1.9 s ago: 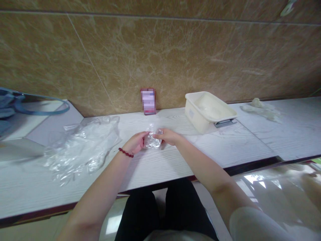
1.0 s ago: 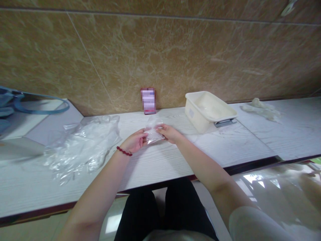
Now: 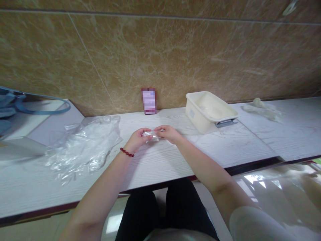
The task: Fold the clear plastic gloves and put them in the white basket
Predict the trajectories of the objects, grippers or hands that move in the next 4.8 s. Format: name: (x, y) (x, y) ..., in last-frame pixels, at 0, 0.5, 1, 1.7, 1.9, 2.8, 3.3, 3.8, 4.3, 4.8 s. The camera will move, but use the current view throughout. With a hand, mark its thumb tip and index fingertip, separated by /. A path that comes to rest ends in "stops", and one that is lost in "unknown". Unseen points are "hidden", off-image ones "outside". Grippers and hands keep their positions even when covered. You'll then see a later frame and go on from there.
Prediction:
clear plastic glove: (152, 136) (153, 131) (154, 134) (153, 133) (154, 133) (208, 96) hidden hidden hidden hidden
left hand: (153, 136)/(152, 131) (150, 135)/(149, 123) (152, 130)/(149, 125) (154, 136)/(154, 127) (155, 138)/(154, 126) (153, 133)/(153, 123) (152, 133)/(154, 126) (153, 133)/(155, 128) (116, 131)/(114, 126) (99, 130)/(101, 131)
right hand: (155, 133)/(154, 132) (158, 124)/(156, 129) (154, 134)/(156, 133) (156, 131)/(158, 131) (158, 130)/(159, 130) (211, 94)/(211, 96) unknown

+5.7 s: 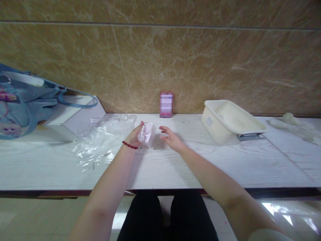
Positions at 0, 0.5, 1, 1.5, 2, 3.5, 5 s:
clear plastic glove: (146, 135) (153, 131) (153, 133) (155, 136) (158, 138) (159, 139) (153, 139)
left hand: (144, 120)/(151, 126) (143, 120)/(142, 124) (138, 119)/(135, 117) (143, 126)/(141, 123) (145, 132)/(143, 125) (144, 142)/(146, 140) (150, 140)/(147, 145)
right hand: (160, 137)/(159, 130) (165, 130)/(164, 132) (171, 134)/(168, 132) (171, 137)/(169, 138) (167, 135)/(167, 134) (144, 155)/(139, 146) (160, 133)/(156, 133)

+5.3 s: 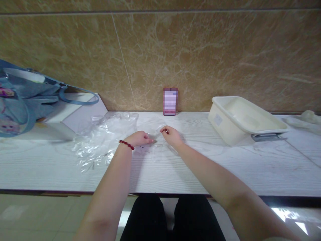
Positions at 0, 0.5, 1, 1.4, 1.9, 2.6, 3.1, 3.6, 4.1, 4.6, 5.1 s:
clear plastic glove: (157, 139) (159, 141) (159, 143) (159, 141) (159, 141) (158, 141) (158, 137) (159, 137) (158, 135) (158, 132) (159, 129)
left hand: (154, 140)/(146, 145) (149, 144)/(148, 144) (152, 141)/(150, 143) (153, 140)/(150, 142) (152, 140)/(149, 142) (147, 145)/(141, 143) (136, 136)/(133, 141) (137, 136)/(134, 141) (139, 125)/(138, 122) (143, 124)/(143, 125) (148, 123)/(146, 118)
right hand: (163, 132)/(160, 132) (161, 143)/(155, 145) (164, 142)/(157, 145) (168, 134)/(162, 135) (166, 134)/(160, 135) (162, 142)/(154, 146) (171, 126)/(171, 125) (168, 126)/(168, 127) (166, 124)/(167, 121) (165, 125)/(167, 126) (163, 124)/(165, 123)

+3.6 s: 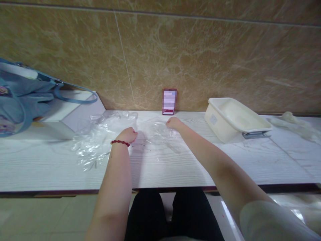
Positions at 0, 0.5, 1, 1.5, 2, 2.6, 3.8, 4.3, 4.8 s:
clear plastic glove: (159, 136) (158, 134) (158, 130) (159, 128) (161, 132) (169, 140) (175, 144) stops
left hand: (137, 135)/(135, 140) (140, 124)/(138, 121) (143, 123)/(143, 124) (149, 122)/(147, 117) (152, 135)/(153, 126) (153, 142)/(156, 140) (161, 155)/(162, 155) (164, 147)/(162, 146) (174, 151)/(165, 138)
right hand: (167, 125)/(167, 126) (165, 123)/(166, 120) (164, 124)/(166, 125) (163, 123)/(164, 122) (165, 123)/(163, 122) (175, 131)/(172, 131) (184, 135)/(179, 135) (182, 137)/(178, 136) (182, 137)/(178, 135)

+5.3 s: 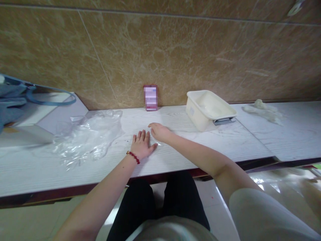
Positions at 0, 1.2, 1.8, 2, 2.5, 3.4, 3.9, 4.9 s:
clear plastic glove: (157, 139) (150, 136) (159, 131) (158, 132) (155, 124) (154, 120) (153, 124) (148, 127)
left hand: (156, 144)/(148, 132) (141, 135)/(139, 130) (151, 133)/(151, 128) (151, 131)/(152, 129) (147, 117)/(148, 115) (149, 121)/(154, 110) unknown
right hand: (153, 129)/(149, 126) (151, 133)/(152, 124) (166, 119)/(164, 117) (165, 120)/(164, 118) (163, 118)/(158, 120) (160, 125)/(160, 113) (163, 119)/(161, 122) (160, 121)/(163, 119)

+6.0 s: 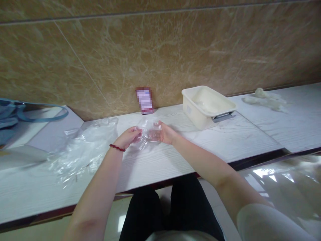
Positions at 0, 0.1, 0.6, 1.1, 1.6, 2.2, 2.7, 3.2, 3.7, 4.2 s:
clear plastic glove: (145, 135) (146, 136) (145, 133) (146, 132) (147, 135) (146, 127) (148, 126) (149, 130) stops
left hand: (144, 131)/(141, 133) (144, 133)/(141, 135) (140, 132)/(144, 130) (139, 131)/(139, 129) (133, 127)/(136, 128) (139, 132)/(137, 126) (142, 133)/(139, 126) (144, 136)/(142, 127) (142, 130)/(143, 128) (144, 127)/(144, 125)
right hand: (157, 123)/(153, 126) (156, 125)/(153, 126) (152, 130)/(151, 128) (154, 130)/(154, 129) (160, 133)/(160, 130) (152, 132)/(151, 125) (155, 130)/(157, 117) (158, 120)/(157, 123) (154, 125)/(155, 124) (157, 122)/(156, 124)

